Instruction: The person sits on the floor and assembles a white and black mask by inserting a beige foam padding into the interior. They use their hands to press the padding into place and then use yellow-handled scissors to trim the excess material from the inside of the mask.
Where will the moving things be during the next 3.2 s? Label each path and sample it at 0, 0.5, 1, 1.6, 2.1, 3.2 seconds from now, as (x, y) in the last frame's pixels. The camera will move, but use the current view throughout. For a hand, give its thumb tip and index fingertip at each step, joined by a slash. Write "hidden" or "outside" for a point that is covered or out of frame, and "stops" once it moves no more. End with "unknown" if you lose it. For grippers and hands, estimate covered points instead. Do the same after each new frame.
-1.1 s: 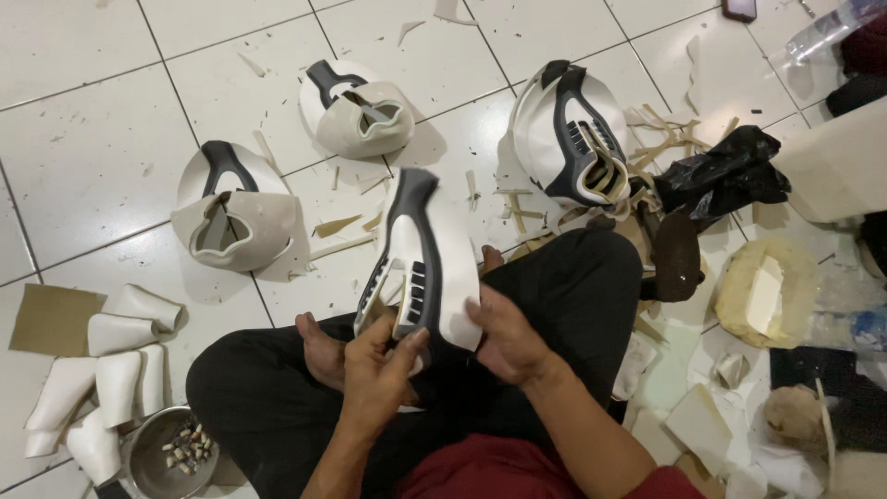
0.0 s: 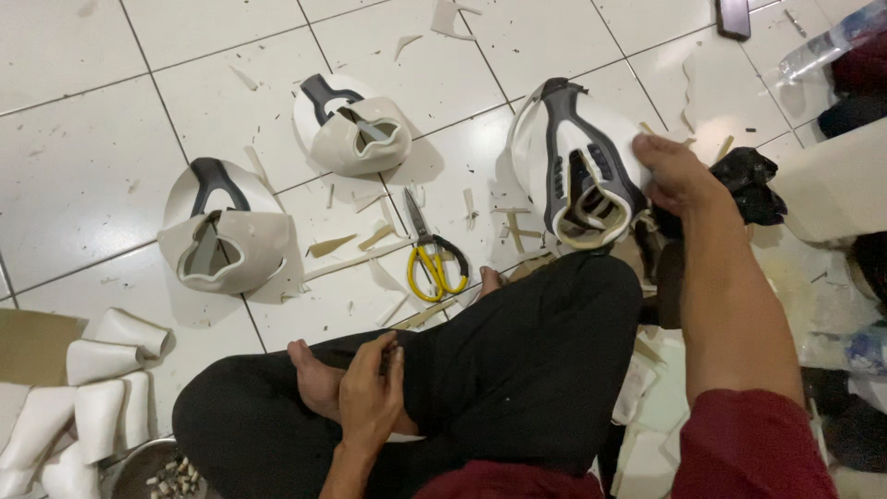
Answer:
white and black mask-like shoe upper: (589, 164) (592, 175) (578, 166) (570, 169) (576, 176) (576, 176)
yellow-handled scissors: (430, 252) (430, 252) (430, 252) (430, 252) (426, 250) (476, 203)
left hand: (399, 361)/(395, 342) (410, 348)/(408, 333) (407, 345)/(408, 331) (404, 342)/(404, 334) (401, 329)/(385, 307) (269, 258)/(232, 235)
right hand: (638, 149)/(635, 152) (641, 158)/(644, 168) (575, 153)/(576, 135) (543, 158)/(556, 136) (437, 272)/(457, 266) (464, 231)/(488, 224)

